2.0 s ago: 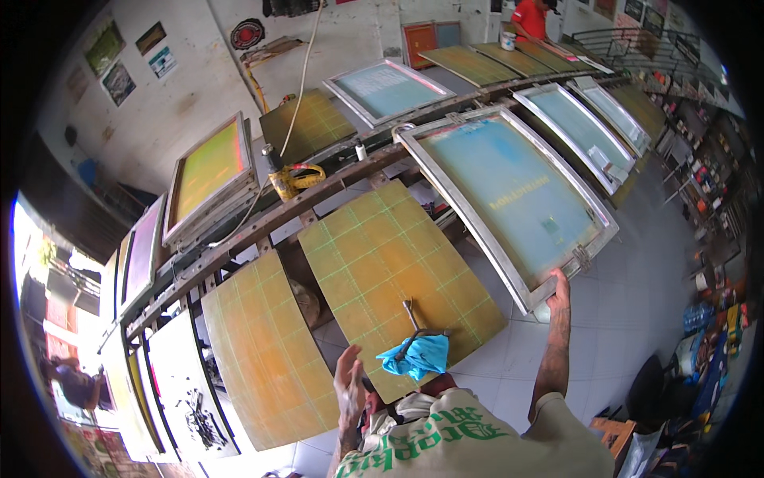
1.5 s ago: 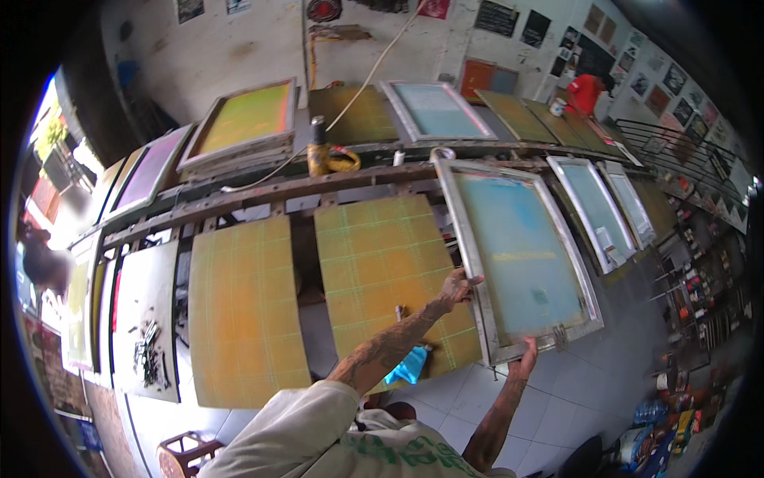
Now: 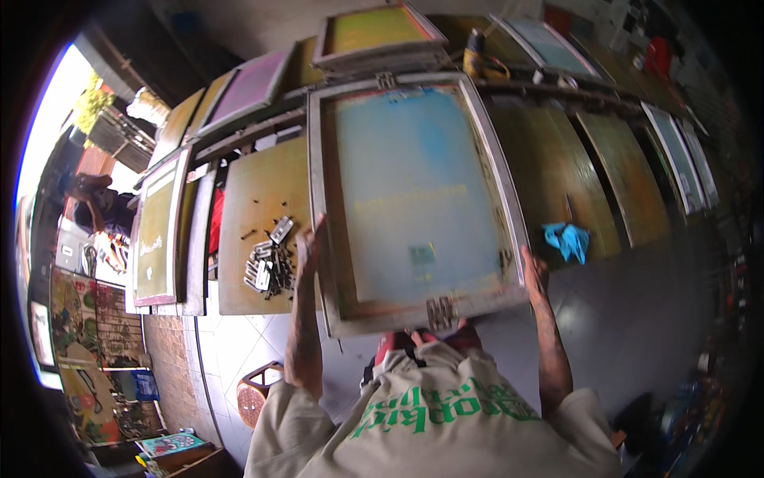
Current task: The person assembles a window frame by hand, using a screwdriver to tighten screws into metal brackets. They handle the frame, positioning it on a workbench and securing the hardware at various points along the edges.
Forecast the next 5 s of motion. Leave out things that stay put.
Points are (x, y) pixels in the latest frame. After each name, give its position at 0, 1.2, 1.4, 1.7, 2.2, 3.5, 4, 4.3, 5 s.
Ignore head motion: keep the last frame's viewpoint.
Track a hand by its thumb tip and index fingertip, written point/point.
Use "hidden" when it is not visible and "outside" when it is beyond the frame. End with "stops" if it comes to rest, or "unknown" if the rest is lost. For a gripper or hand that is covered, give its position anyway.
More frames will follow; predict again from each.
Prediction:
Y-shaped socket wrench: hidden (567, 220) (584, 202) (485, 301) (444, 315) (436, 316) (427, 308) (430, 320) (438, 325)
left hand: (321, 218)/(327, 226) (409, 320)/(402, 289) (431, 333)/(424, 295) (449, 329)/(440, 287) (451, 325)/(439, 286) (446, 323)/(435, 280) (450, 324)/(433, 279) (449, 315)/(431, 277) (433, 326)/(435, 312)
right hand: (523, 247)/(522, 263) (572, 213)/(571, 190) (581, 202)/(587, 193) (483, 310)/(480, 312) (459, 313)/(460, 317) (453, 315)/(452, 323) (445, 315)/(449, 318) (460, 326)/(458, 321) (446, 316)/(458, 311)

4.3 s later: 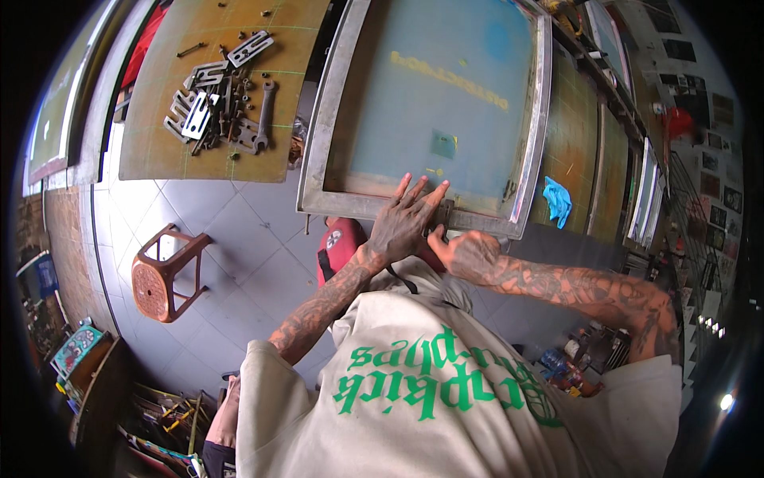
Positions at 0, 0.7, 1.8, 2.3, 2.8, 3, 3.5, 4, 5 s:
left hand: (441, 230)/(447, 182) (416, 235)/(428, 222) (420, 229)/(423, 217) stops
right hand: (449, 247)/(448, 240) (434, 229)/(447, 227) (429, 229)/(435, 220) (426, 241)/(436, 219) (427, 242)/(432, 223) (428, 242)/(434, 222) (430, 234)/(435, 221) stops

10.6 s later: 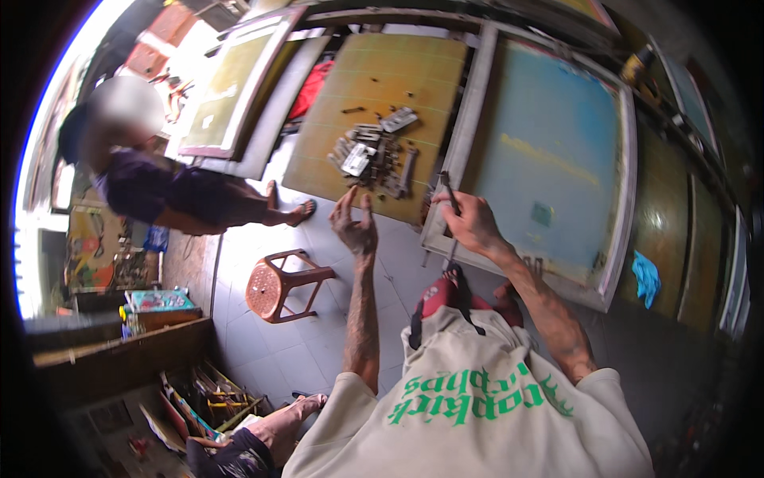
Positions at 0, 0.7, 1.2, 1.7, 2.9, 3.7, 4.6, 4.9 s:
Y-shaped socket wrench: (455, 209) (511, 315) (511, 305) (520, 311) (511, 322) (514, 288) (472, 263) (471, 260)
slotted metal bracket: (531, 268) (535, 275) (528, 268) (526, 268) (360, 189) stops
left hand: (368, 197)/(359, 190) (519, 264)/(520, 259) (520, 265)/(526, 262) (526, 258)/(525, 249) (365, 212)/(340, 208) (480, 290)/(482, 258) (492, 257)/(481, 271) (492, 252)/(481, 269)
right hand: (449, 209)/(442, 205) (507, 314)/(505, 320) (512, 299)/(511, 301) (512, 313)/(511, 317) (507, 325)/(512, 322) (502, 286)/(493, 286) (519, 288)/(525, 289) (521, 287)/(526, 290)

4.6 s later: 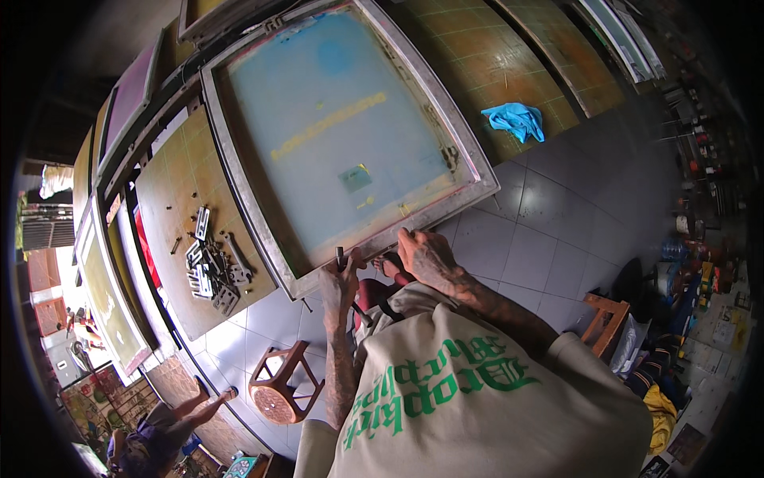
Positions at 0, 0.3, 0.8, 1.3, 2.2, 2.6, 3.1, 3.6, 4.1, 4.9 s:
Y-shaped socket wrench: (344, 270) (342, 268) (351, 291) (388, 274) (424, 256) (415, 259) (420, 256) (420, 241) (408, 239) (498, 180)
left hand: (353, 250)/(360, 266) (350, 247)/(358, 264) (332, 266)/(353, 279) (317, 252)/(323, 250) (317, 242)/(321, 252) stops
right hand: (402, 248)/(409, 243) (402, 246)/(409, 244) (377, 304)/(375, 296) (382, 279)/(393, 281) (418, 260)/(429, 266) (408, 259)/(418, 264) (410, 256)/(421, 264) (412, 235)/(415, 229) (396, 230)/(407, 225) (490, 175)/(496, 177)

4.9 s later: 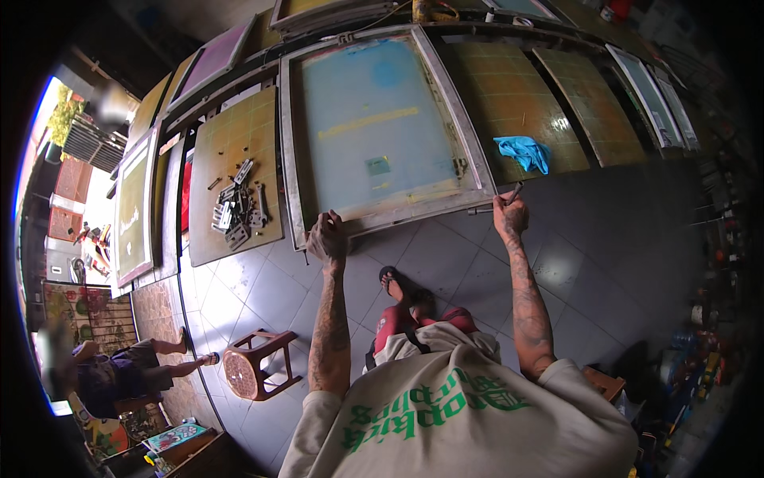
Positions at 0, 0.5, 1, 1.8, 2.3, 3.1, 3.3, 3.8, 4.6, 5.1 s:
aluminium screen-printing frame with blue mesh: (375, 129) (366, 127) (357, 131) (358, 130) (360, 132) (360, 128) (361, 128) (367, 124) (376, 113) (372, 118)
Y-shaped socket wrench: (501, 203) (498, 213) (366, 216) (333, 202) (411, 247) (471, 229) (501, 219) (510, 229) (428, 203) (397, 213)
left hand: (330, 211)/(332, 223) (336, 211)/(336, 217) (350, 216)/(347, 221) (364, 239)/(363, 229) (356, 240)/(353, 230) (355, 241)/(353, 229) (354, 238)/(353, 231) (347, 236)/(344, 233) (386, 206)/(385, 198) (325, 192)/(327, 194)
right hand: (495, 197)/(500, 201) (500, 199)/(504, 201) (353, 209)/(358, 209) (320, 218)/(317, 222) (406, 231)/(415, 228) (467, 216)/(472, 220) (498, 208)/(504, 211) (504, 209)/(507, 212) (405, 204)/(403, 205) (380, 213)/(377, 217)

